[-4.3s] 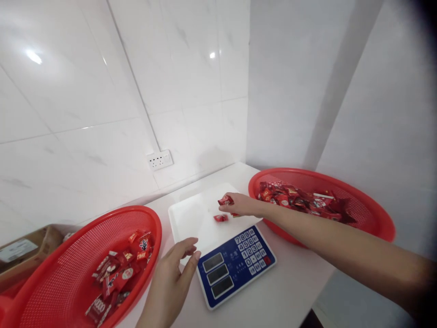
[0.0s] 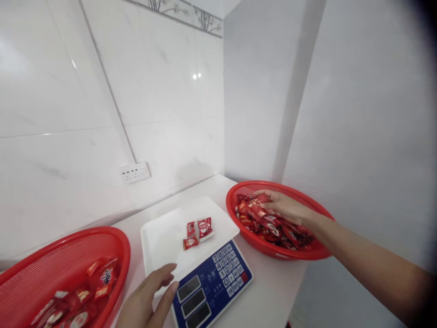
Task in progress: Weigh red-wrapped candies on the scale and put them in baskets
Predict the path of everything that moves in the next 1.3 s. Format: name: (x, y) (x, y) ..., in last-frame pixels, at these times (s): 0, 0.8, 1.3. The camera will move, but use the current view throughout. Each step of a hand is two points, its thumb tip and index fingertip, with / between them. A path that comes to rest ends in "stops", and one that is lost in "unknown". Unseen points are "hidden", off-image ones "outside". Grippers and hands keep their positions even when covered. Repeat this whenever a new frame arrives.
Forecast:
red candy packet with gold print: (258, 209) (197, 248) (192, 249)
right hand: (259, 206)/(253, 196) (195, 253)/(188, 240) (188, 257)/(180, 232)

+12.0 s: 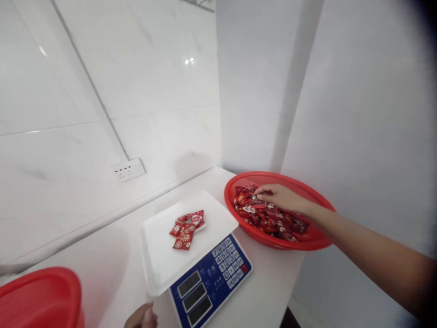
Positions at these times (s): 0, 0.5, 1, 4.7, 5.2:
red and black candy packet: (257, 200) (201, 231) (199, 241) stops
right hand: (256, 197)/(253, 198) (206, 224)/(201, 222) (205, 238)/(203, 245) (264, 202)/(261, 201) (263, 199)/(260, 195)

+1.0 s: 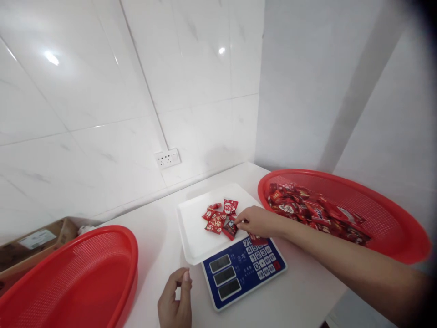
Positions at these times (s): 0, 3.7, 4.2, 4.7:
right hand: (238, 226)/(235, 232) (308, 202)/(304, 200) (307, 198)/(302, 194) (283, 197)/(273, 194)

